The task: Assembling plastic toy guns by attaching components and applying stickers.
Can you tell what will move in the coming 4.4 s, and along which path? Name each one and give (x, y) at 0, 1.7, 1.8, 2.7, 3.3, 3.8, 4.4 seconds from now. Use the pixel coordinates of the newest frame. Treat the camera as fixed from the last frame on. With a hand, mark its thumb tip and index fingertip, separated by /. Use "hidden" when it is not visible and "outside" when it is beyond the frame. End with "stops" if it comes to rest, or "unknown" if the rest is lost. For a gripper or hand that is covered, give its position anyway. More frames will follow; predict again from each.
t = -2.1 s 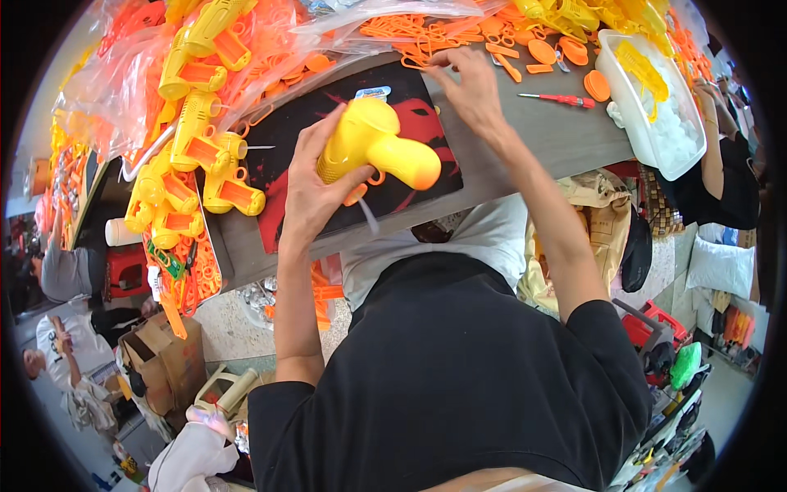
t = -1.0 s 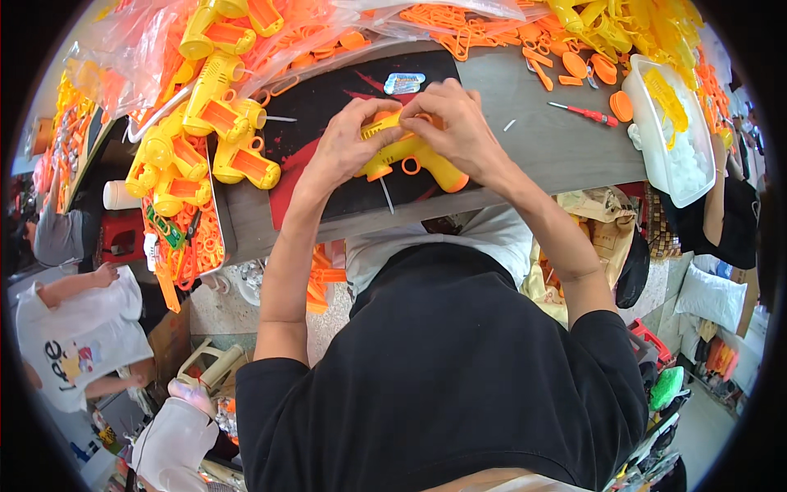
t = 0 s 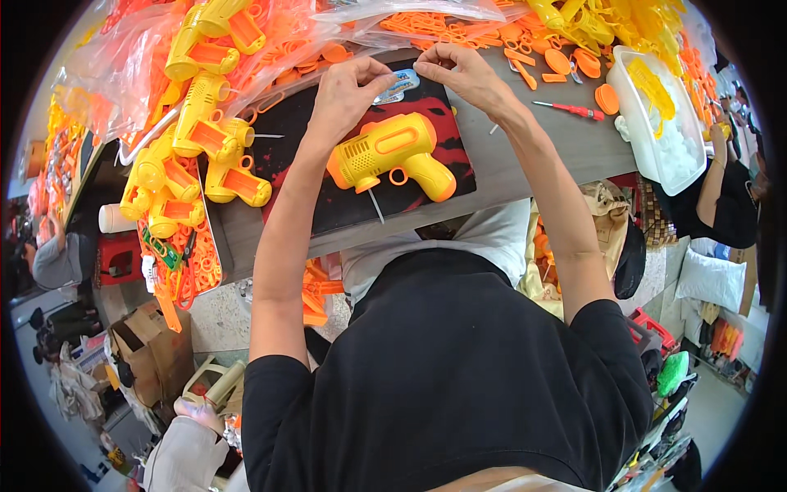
yellow toy gun: (391, 145) (398, 149) (398, 149) (399, 150) (403, 147) (496, 242) hidden
blue oblong sticker: (401, 80) (401, 135) (401, 136) (395, 138) (398, 137) (485, 254) hidden
left hand: (394, 81)/(386, 76) (385, 151)/(379, 135) (385, 152)/(379, 136) (389, 152)/(378, 136) (388, 152)/(382, 136) (473, 262)/(478, 210) (385, 184)/(383, 160)
right hand: (414, 72)/(417, 69) (418, 125)/(429, 126) (418, 126)/(430, 127) (419, 147)/(403, 134) (404, 129)/(397, 113) (488, 263)/(493, 211) (576, 197)/(588, 188)

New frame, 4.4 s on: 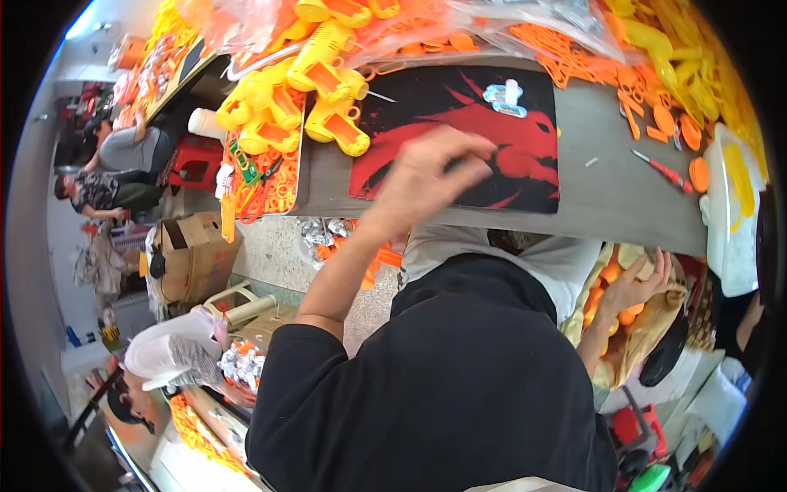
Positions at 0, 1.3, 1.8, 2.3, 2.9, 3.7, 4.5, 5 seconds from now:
yellow toy gun: (320, 61) (359, 124) (512, 116) (513, 119) (516, 120) (428, 139) (494, 80) (483, 76)
orange muzzle ring: hidden (688, 122) (549, 112) (551, 116) (549, 112) (430, 87) (459, 40) (454, 42)
orange handle insert: hidden hidden hidden hidden hidden (635, 118) (530, 121) hidden
left hand: (477, 172)/(483, 149) (370, 129)/(350, 96) (518, 148)/(516, 91) (519, 151)/(517, 93) (520, 154)/(539, 84) (428, 136)/(431, 82) (465, 62)/(464, 40) (512, 86)/(455, 45)
right hand: (645, 257)/(658, 251) (679, 128)/(688, 126) (551, 142)/(552, 92) (551, 147)/(541, 82) (556, 141)/(548, 83) (631, 120)/(623, 102) (521, 128)/(530, 106) (504, 121)/(521, 78)

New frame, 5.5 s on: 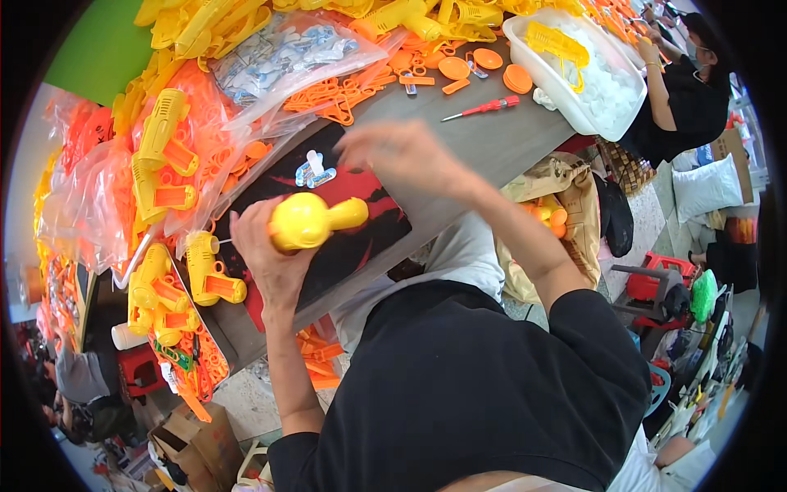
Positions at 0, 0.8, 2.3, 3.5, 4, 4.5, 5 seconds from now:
yellow toy gun: (305, 221) (343, 194) (259, 283) (320, 238) (332, 224) (314, 268) (276, 302)
orange muzzle ring: (274, 190) (322, 224) (301, 319) (336, 295) (302, 265) (274, 238) (235, 292)
orange oval end cap: hidden hidden (268, 150) (381, 190) (388, 182) (359, 226) (336, 261)
left hand: (319, 229)/(276, 198) (363, 218)/(320, 178) (273, 272)/(220, 262) (330, 236)/(291, 193) (357, 243)/(310, 195) (283, 242)/(289, 230) (252, 296)/(244, 277)
right hand: (372, 152)/(358, 131) (357, 133)/(344, 139) (265, 150)/(268, 148) (338, 158)/(304, 168) (332, 154)/(333, 193) (346, 236)/(354, 234) (231, 156)/(235, 142)

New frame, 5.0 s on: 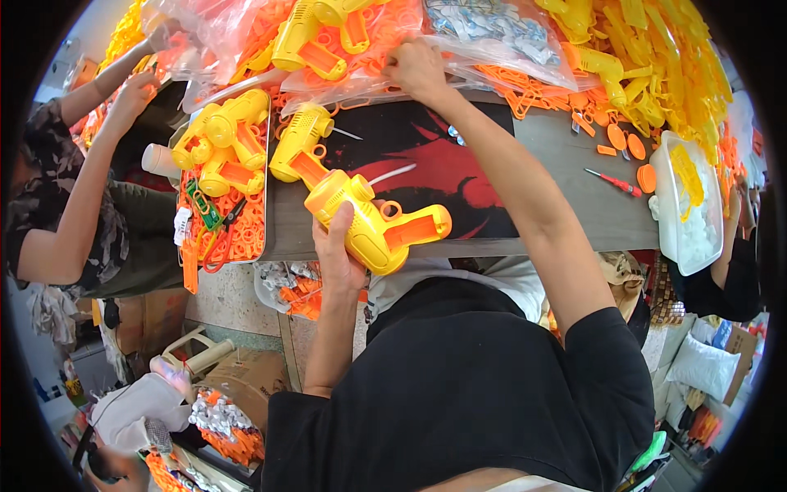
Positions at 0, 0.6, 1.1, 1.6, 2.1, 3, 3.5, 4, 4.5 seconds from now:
yellow toy gun: (363, 224) (362, 191) (385, 182) (419, 176) (413, 178) (415, 189) (432, 187) (456, 183) (468, 184)
orange muzzle ring: (326, 191) (316, 153) (351, 145) (410, 138) (397, 136) (432, 162) (467, 174) hidden hidden
orange oval end cap: (446, 221) (449, 181) (465, 191) (467, 212) (469, 234) (396, 263) (416, 258) (451, 241) (453, 243)
small orange collar ring: (393, 61) (419, 99) (426, 126) (450, 155) (433, 155) (430, 193) (458, 203) hidden hidden
orange oblong side panel: hidden hidden hidden hidden hidden hidden (535, 97) (451, 174) hidden
left hand: (346, 205)/(341, 182) (338, 166)/(329, 148) (385, 160)/(358, 136) (441, 168)/(389, 115) (432, 163)/(386, 118) (436, 193)/(427, 125) (415, 206)/(405, 168) (451, 191)/(446, 153) (441, 178)/(441, 157)
right hand: (382, 69)/(393, 60) (425, 97)/(409, 96) (427, 145)/(410, 117) (442, 167)/(443, 137) (435, 165)/(427, 141) (495, 141)/(490, 137) (523, 97)/(530, 98) (462, 169)/(460, 164) (451, 170)/(455, 165)

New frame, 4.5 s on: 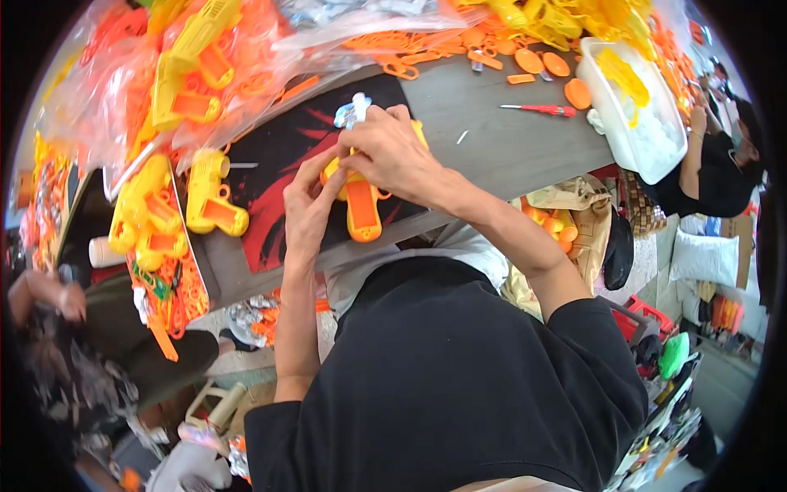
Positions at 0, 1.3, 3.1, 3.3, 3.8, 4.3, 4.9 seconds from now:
yellow toy gun: (363, 172) (369, 158) (353, 156) stops
blue oblong sticker: hidden (394, 92) (375, 139) (349, 154) (348, 156) (336, 166) (348, 157)
left hand: (341, 173)/(337, 150) (408, 101)/(404, 103) (336, 176)/(329, 158) (336, 175)/(330, 157) (338, 174)/(329, 160) (339, 175)/(331, 159) (340, 181)/(341, 165)
right hand: (349, 160)/(351, 154) (392, 85)/(388, 85) (385, 134)/(402, 128) (366, 144)/(381, 138) (363, 150)/(376, 137) (377, 161)/(345, 158) (391, 157)/(358, 147)

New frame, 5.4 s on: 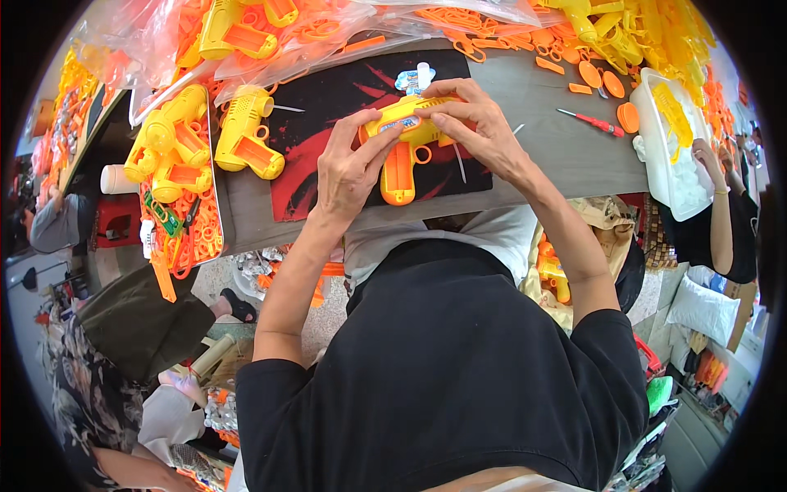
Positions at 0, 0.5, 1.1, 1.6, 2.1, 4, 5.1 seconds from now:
orange oval end cap: (398, 202) (399, 202) (400, 202) (440, 193) (457, 175) (459, 178) (463, 179)
small orange collar ring: hidden hidden (453, 141) (414, 155) (375, 171) (379, 172) hidden
orange oblong side panel: hidden hidden hidden hidden (425, 94) (407, 126) (412, 124)
blue oblong sticker: hidden hidden hidden hidden hidden (428, 59) (447, 114)
left hand: (392, 145)/(401, 124) (394, 144)/(401, 124) (390, 146)/(401, 128) (393, 173)/(367, 104) (375, 118)/(382, 98) (431, 61)/(432, 45) (400, 138)/(395, 120)
right hand: (438, 121)/(419, 113) (420, 117)/(423, 112) (412, 129)/(407, 93) (450, 79)/(446, 65) (437, 90)/(432, 84) (458, 74)/(461, 64) (462, 116)/(473, 118)

